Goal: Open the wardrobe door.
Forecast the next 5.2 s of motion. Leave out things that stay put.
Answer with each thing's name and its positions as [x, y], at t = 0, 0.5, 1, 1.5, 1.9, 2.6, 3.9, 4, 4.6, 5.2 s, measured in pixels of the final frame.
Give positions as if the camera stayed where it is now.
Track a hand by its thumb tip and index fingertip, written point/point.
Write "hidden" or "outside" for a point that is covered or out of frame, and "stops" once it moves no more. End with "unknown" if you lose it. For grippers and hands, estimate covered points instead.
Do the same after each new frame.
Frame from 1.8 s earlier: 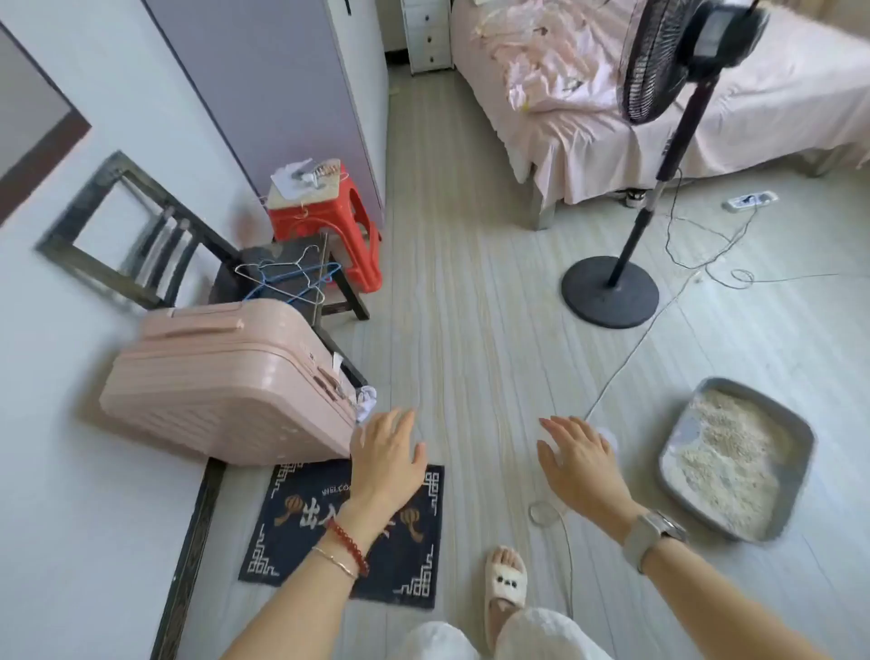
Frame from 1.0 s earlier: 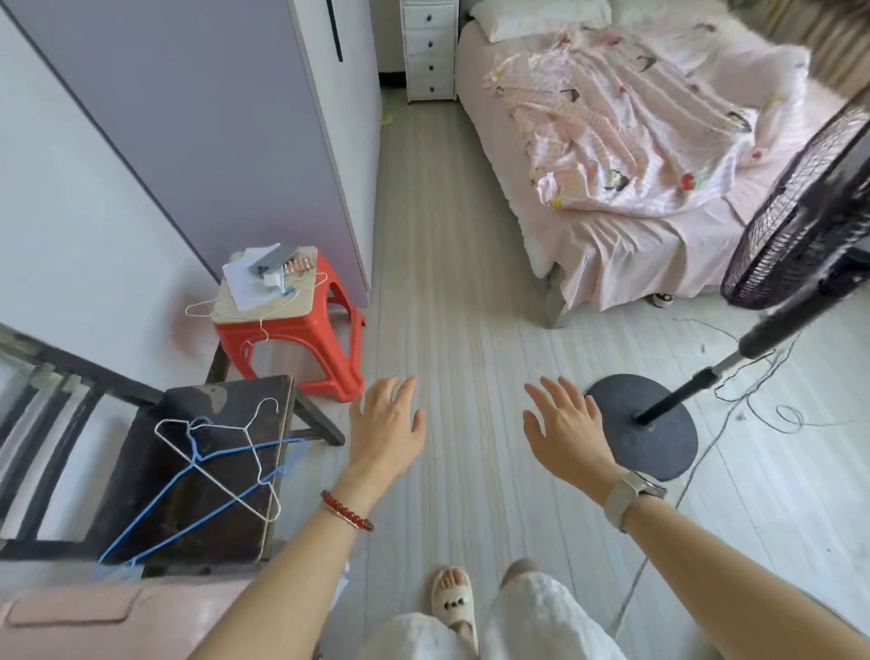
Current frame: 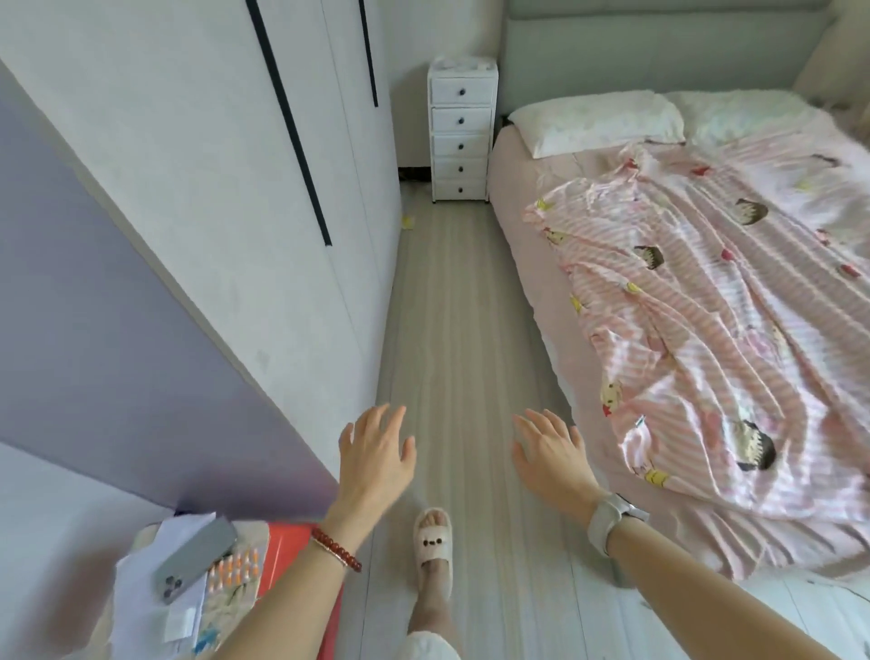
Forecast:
wardrobe door with long black handle: [224, 218] [224, 218] [224, 218] [224, 218] outside outside [395, 87] [391, 80] [404, 162] [404, 162]
plain wardrobe door: [324, 170] [324, 170] [324, 170] [324, 170] [324, 170] [324, 170] [324, 170] [324, 170] [324, 170] outside
left hand: [407, 432]/[398, 400] [406, 229]/[405, 218] [364, 160]/[354, 154] [291, 35]/[270, 26] outside outside outside outside [349, 39]/[313, 7] outside
right hand: [516, 437]/[513, 412] [486, 239]/[486, 236] [407, 160]/[397, 161] [312, 59]/[286, 35] outside outside [532, 142]/[536, 105] [516, 142]/[513, 118] [336, 29]/[314, 9] [302, 16]/outside

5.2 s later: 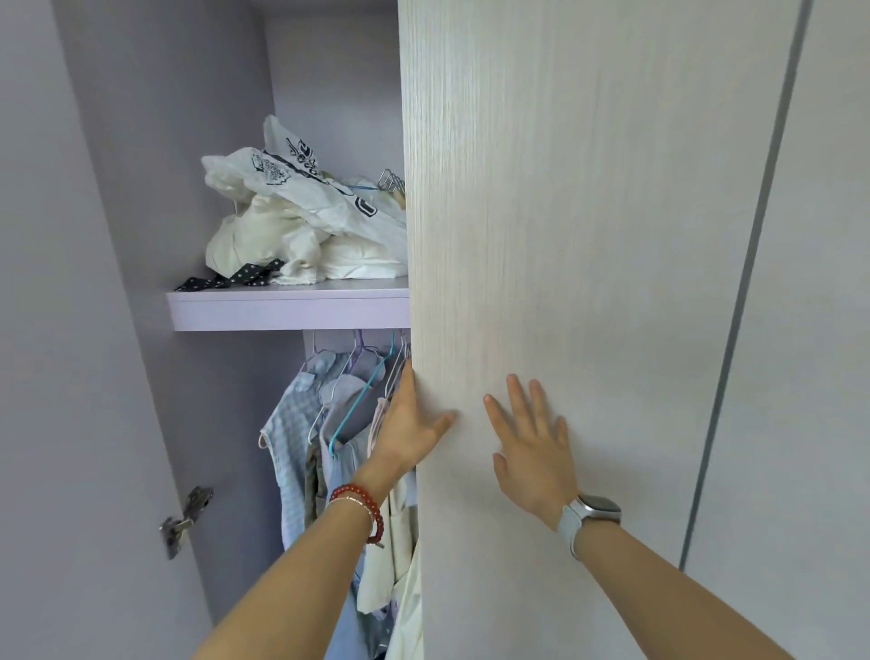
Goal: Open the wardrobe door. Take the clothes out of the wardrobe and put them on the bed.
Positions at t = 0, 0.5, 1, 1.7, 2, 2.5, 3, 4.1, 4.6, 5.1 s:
plain wardrobe door: [571, 327] [580, 465] [804, 603] outside outside [643, 394] stops
light grey T-shirt with pink paw prints on a hanger: hidden hidden [598, 509] [598, 509] [598, 509] [598, 509] [598, 509] [582, 481] [588, 480] [616, 626]
left hand: [460, 409]/[418, 354] [467, 515]/[441, 440] outside/[787, 602] outside outside [520, 542]/[532, 492] [545, 412]/[553, 386] [542, 408]/[548, 398] [545, 412]/[551, 399] [637, 457]/[652, 446]
right hand: [497, 446]/[489, 390] [521, 557]/[534, 491] outside/[758, 636] outside outside [652, 655]/[661, 594] [617, 444]/[626, 423] [585, 399]/[596, 400] [609, 420]/[618, 428] [706, 610]/[728, 645]

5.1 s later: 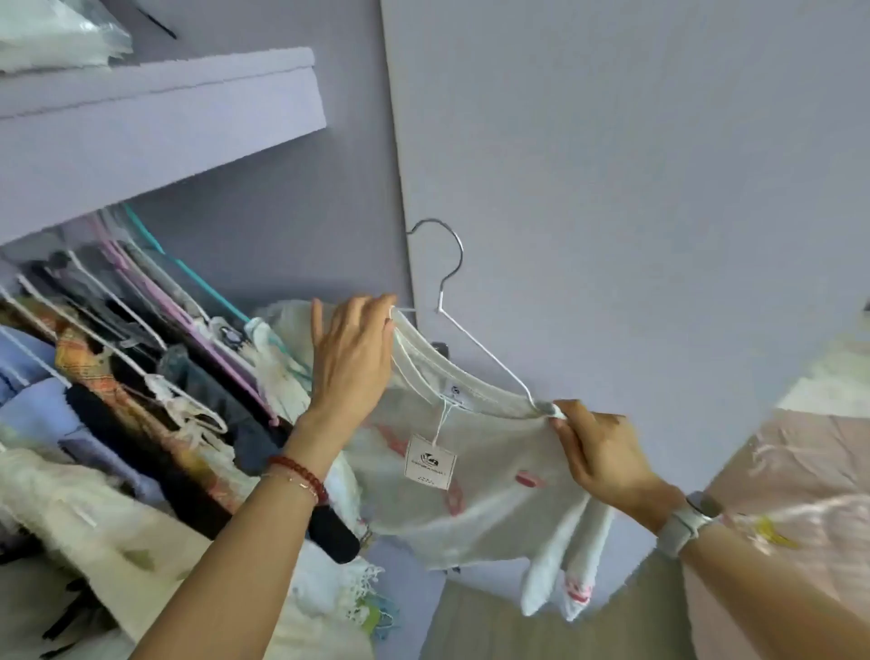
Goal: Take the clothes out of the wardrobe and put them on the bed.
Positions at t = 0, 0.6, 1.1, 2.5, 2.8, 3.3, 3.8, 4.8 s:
light grey T-shirt with pink paw prints on a hanger: [469, 483] outside outside hidden hidden hidden hidden hidden
left hand: [387, 323]/[387, 300] [860, 600]/outside outside unknown
right hand: [558, 407]/[550, 412] outside unknown

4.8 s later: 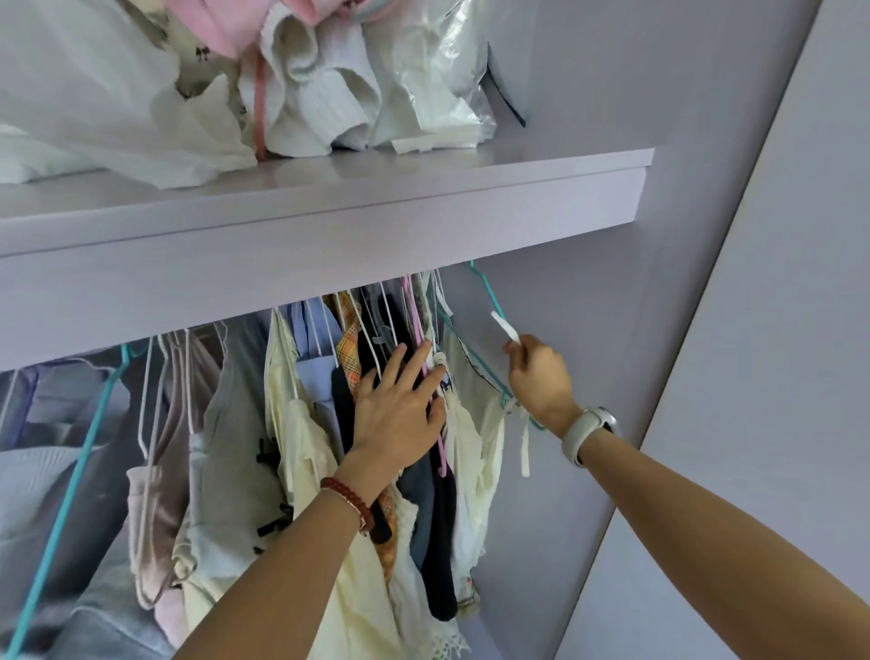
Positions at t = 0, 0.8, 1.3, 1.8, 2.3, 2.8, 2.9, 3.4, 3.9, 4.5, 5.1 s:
cream sundress on a teal hanger: [478, 449] [569, 608] outside hidden hidden hidden hidden hidden hidden hidden hidden
left hand: [437, 393]/[440, 360] [509, 392]/[507, 345] outside unknown
right hand: [514, 342]/[508, 348] [745, 581]/[751, 614] unknown

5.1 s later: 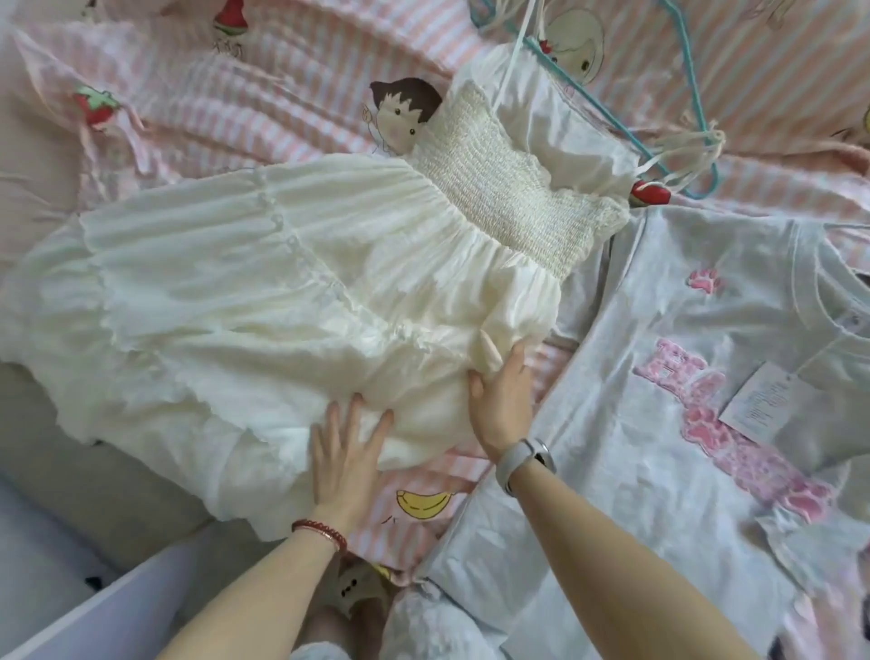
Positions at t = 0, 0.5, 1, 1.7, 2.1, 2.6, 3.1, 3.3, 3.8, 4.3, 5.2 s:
cream sundress on a teal hanger: [333, 306] [363, 343] [436, 356] stops
left hand: [379, 459]/[382, 403] [520, 517]/[513, 436] [209, 524]/[175, 464] unknown
right hand: [472, 370]/[518, 339] [609, 393]/[629, 348] [284, 482]/[281, 409] unknown

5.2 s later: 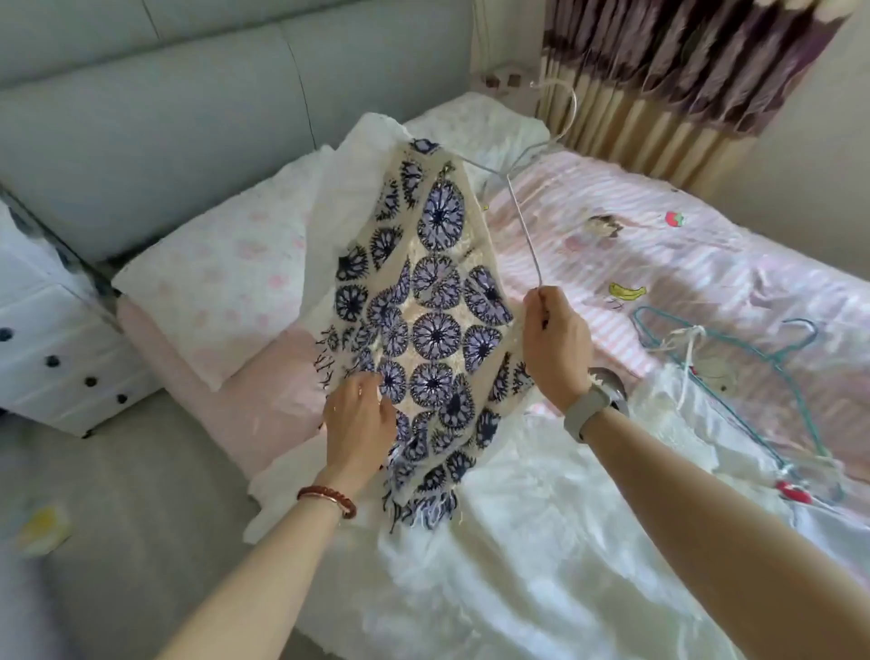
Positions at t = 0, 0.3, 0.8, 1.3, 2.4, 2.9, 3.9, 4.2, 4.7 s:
blue floral crochet top with white sleeves on a hanger: [421, 340] [427, 371] [415, 376] [377, 383] [441, 430] [447, 437] [447, 437] hidden hidden
left hand: [384, 396]/[382, 380] [383, 437]/[368, 411] [401, 526]/[400, 511] [322, 436]/[277, 410] [462, 468]/[443, 435] [453, 475]/[440, 442] unknown
right hand: [536, 293]/[529, 308] [514, 324]/[511, 338] [483, 355]/[483, 370] [429, 376]/[425, 386] [561, 382]/[560, 379] [538, 452]/[538, 422] unknown

